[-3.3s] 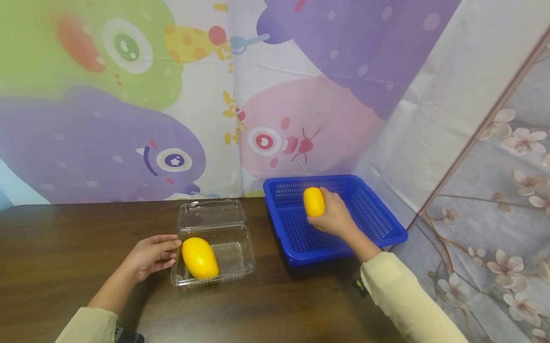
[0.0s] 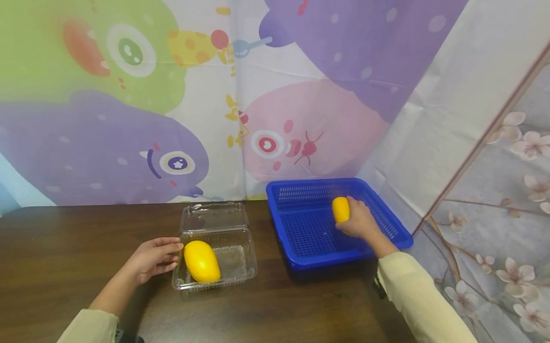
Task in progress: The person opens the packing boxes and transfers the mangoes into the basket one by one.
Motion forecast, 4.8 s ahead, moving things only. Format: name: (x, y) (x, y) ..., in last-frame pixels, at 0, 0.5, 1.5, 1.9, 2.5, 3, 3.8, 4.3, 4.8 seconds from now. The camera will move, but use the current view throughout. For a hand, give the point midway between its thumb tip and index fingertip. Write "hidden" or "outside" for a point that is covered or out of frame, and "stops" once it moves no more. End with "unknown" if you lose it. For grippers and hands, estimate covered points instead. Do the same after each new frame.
yellow mango: (342, 212) (343, 214) (345, 215) (344, 218) (343, 219) (342, 220) stops
right hand: (337, 208) (339, 210) (340, 212) (339, 213) (337, 215) (337, 217) stops

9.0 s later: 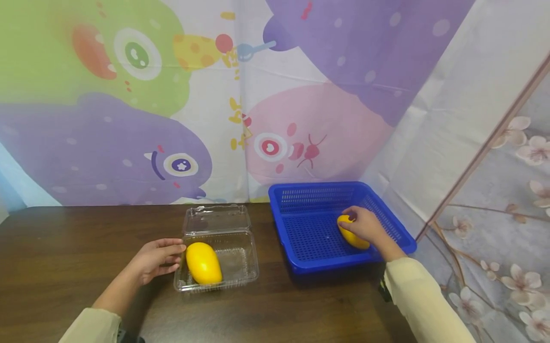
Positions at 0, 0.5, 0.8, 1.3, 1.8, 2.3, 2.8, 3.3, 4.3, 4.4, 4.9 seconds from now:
right hand: (335, 216) (334, 216) (331, 215) (327, 216) (321, 216) (314, 217) (307, 219) (299, 220) (288, 222) (286, 222) (280, 223)

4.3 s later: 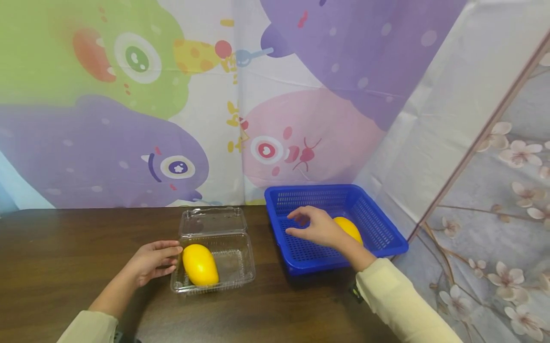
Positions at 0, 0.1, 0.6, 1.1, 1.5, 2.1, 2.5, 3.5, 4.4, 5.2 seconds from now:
right hand: (284, 223) (282, 224) (276, 224) (267, 227) (262, 228) (252, 233) (243, 237) (229, 244) (221, 248) (214, 248)

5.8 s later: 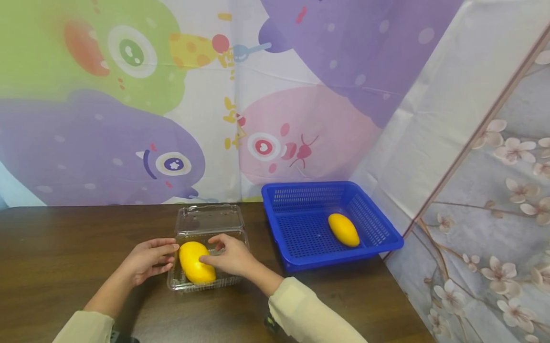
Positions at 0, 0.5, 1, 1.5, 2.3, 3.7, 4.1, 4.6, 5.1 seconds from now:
yellow mango: (197, 263) (197, 263) (197, 263) (197, 262) (196, 262) (204, 246) (206, 243) (211, 237) (220, 231)
right hand: (206, 247) (200, 247) (199, 247) (196, 249) (193, 252) (201, 236) (203, 233) (207, 228) (216, 222)

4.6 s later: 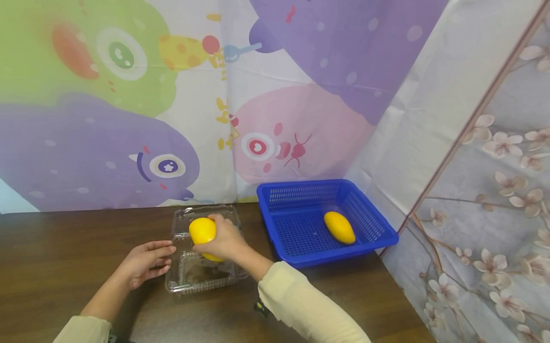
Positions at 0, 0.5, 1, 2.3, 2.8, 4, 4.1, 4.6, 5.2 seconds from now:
yellow mango: (206, 238) (215, 232) (224, 228) (247, 217) (256, 216) (279, 213) (279, 214) (284, 215) (288, 218)
right hand: (203, 230) (211, 223) (219, 219) (241, 207) (251, 206) (272, 204) (273, 204) (278, 206) (281, 209)

